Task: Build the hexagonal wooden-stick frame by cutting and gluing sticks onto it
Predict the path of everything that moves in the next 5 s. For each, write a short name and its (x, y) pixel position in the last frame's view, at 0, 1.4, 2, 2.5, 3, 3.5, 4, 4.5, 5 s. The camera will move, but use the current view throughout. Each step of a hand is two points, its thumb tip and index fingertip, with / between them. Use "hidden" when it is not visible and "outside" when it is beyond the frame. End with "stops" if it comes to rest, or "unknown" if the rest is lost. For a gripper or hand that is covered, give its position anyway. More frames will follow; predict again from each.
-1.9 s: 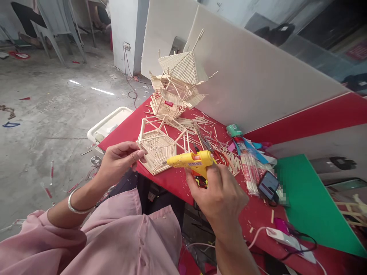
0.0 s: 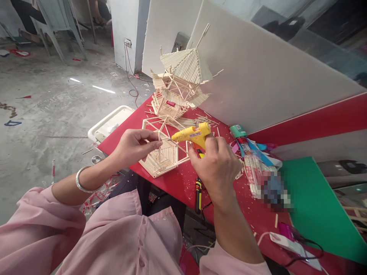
yellow hot glue gun: (195, 134) (185, 152) (181, 158) (188, 153) (198, 137) (193, 130) (190, 128) (196, 135) (190, 153)
short wooden stick: (159, 148) (155, 148) (149, 148) (151, 148) (155, 145) (161, 143) (164, 146) (167, 150) (166, 153)
left hand: (162, 144)/(161, 145) (156, 145)/(155, 147) (151, 143)/(149, 146) (152, 143)/(150, 146) (157, 142)/(155, 144) (164, 141)/(162, 143) (168, 141)/(165, 144) (169, 147)/(166, 149) (167, 148)/(165, 149)
right hand: (194, 144)/(205, 136) (192, 151)/(194, 143) (191, 152)/(191, 148) (193, 150)/(194, 144) (188, 144)/(201, 137) (190, 139)/(198, 134) (189, 138)/(195, 134) (194, 145)/(199, 137) (194, 160)/(196, 152)

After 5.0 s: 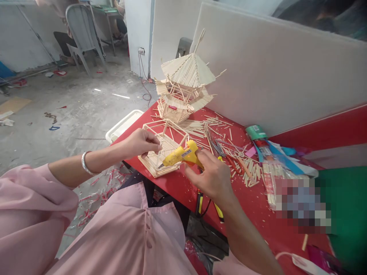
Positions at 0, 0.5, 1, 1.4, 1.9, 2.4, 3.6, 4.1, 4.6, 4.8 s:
yellow hot glue gun: (183, 155) (183, 155) (184, 155) (183, 156) (184, 155) (186, 157) (186, 159) (188, 160) (189, 158) (194, 158)
short wooden stick: (159, 154) (158, 154) (160, 154) (158, 152) (160, 153) (161, 153) (161, 154) (161, 155) (156, 151) (132, 168)
left hand: (161, 150)/(159, 151) (161, 150)/(159, 150) (162, 150)/(159, 151) (160, 148)/(159, 151) (162, 147)/(160, 150) (163, 146)/(161, 149) (164, 147)/(161, 149) (164, 146)/(161, 147) (157, 144)/(154, 146) (137, 167)/(136, 168)
right hand: (186, 162)/(190, 155) (187, 162)/(189, 155) (189, 162)/(190, 156) (188, 162)/(189, 159) (190, 162)/(191, 156) (192, 164)/(194, 157) (194, 167)/(194, 155) (194, 169)/(195, 157) (193, 166)/(197, 161) (192, 165)/(199, 165)

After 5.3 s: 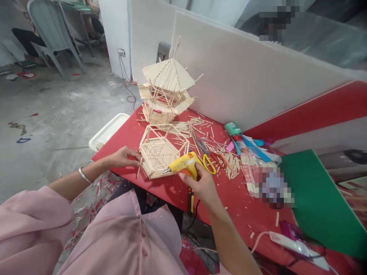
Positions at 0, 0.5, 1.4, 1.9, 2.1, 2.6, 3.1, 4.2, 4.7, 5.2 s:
yellow hot glue gun: (186, 163) (189, 159) (184, 158) (184, 158) (185, 158) (190, 153) (197, 138) (195, 138) (194, 138) (192, 139)
short wooden stick: (139, 167) (151, 145) (157, 153) (157, 153) (159, 152) (161, 151) (167, 147) stops
left hand: (142, 166)/(143, 165) (151, 142)/(148, 144) (159, 147)/(157, 148) (160, 148)/(158, 149) (161, 147)/(159, 149) (164, 148)/(163, 150) (167, 151)/(165, 153) stops
right hand: (180, 172)/(183, 168) (193, 166)/(198, 162) (190, 165)/(191, 158) (191, 165)/(192, 159) (192, 165)/(193, 160) (192, 162)/(196, 155) (199, 147)/(207, 137) (199, 147)/(204, 138) (199, 147)/(204, 137) (199, 149)/(201, 138)

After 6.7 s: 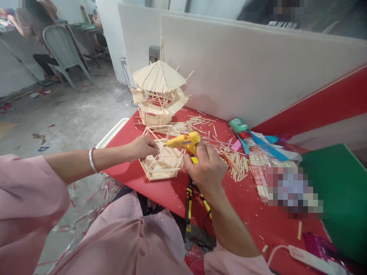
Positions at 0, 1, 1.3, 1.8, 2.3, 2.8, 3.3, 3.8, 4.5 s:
yellow hot glue gun: (185, 142) (185, 143) (185, 143) (186, 143) (187, 143) (186, 143) (186, 144) (191, 142) (229, 186)
left hand: (158, 154)/(158, 156) (159, 153)/(158, 156) (159, 152)/(159, 155) (160, 152)/(159, 155) (161, 151)/(160, 154) (161, 152)/(160, 154) (161, 152)/(160, 155) (158, 152)/(158, 152) (141, 171)/(146, 172)
right hand: (192, 152)/(195, 140) (193, 151)/(197, 142) (192, 152)/(197, 143) (191, 153)/(197, 143) (191, 152)/(198, 143) (191, 154)/(197, 142) (191, 152)/(197, 142) (190, 151)/(198, 145) (226, 196)/(228, 196)

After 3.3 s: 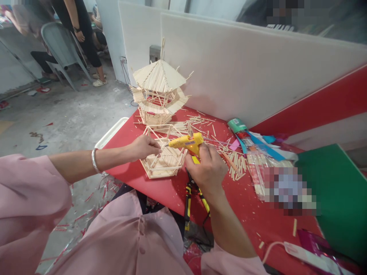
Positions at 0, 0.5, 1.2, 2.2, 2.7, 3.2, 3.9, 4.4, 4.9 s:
yellow hot glue gun: (188, 143) (193, 141) (231, 184) (239, 209) stops
clear plastic ruler: hidden hidden hidden hidden hidden (209, 143) (162, 161) (164, 160) (155, 139)
left hand: (162, 151)/(161, 154) (159, 151)/(158, 151) (143, 170)/(148, 170) (158, 203)/(162, 212) (133, 178)/(136, 182) (123, 152)/(127, 151) (144, 142)/(150, 151) (147, 146)/(150, 155) (130, 118)/(131, 121)
right hand: (192, 151)/(198, 142) (191, 151)/(198, 145) (225, 195)/(227, 195) (204, 180)/(202, 180) (198, 150)/(201, 150) (199, 148)/(204, 147) (183, 194)/(201, 183) (187, 185)/(191, 172) (185, 167)/(186, 157)

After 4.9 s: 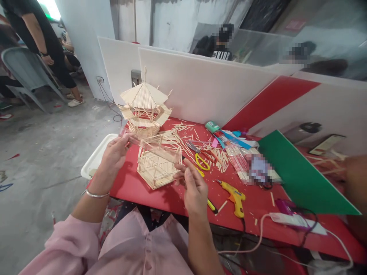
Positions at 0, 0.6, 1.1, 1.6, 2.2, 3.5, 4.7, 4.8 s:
hexagonal wooden-stick frame: (159, 163) (159, 163) (161, 166) (160, 173) stops
clear plastic ruler: (156, 150) (159, 145) (153, 140) (143, 151) stops
left hand: (130, 136)/(131, 138) (135, 130)/(136, 132) (137, 136)/(139, 135) (124, 144)/(124, 145) (124, 141)/(122, 146) (125, 141)/(123, 145) (135, 149)/(133, 153) (136, 150)/(133, 153)
right hand: (186, 170)/(184, 161) (188, 163)/(188, 155) (176, 179)/(180, 167) (188, 176)/(189, 165) (185, 174)/(185, 164) (155, 152)/(158, 160) (155, 153)/(156, 157) (155, 153)/(156, 158)

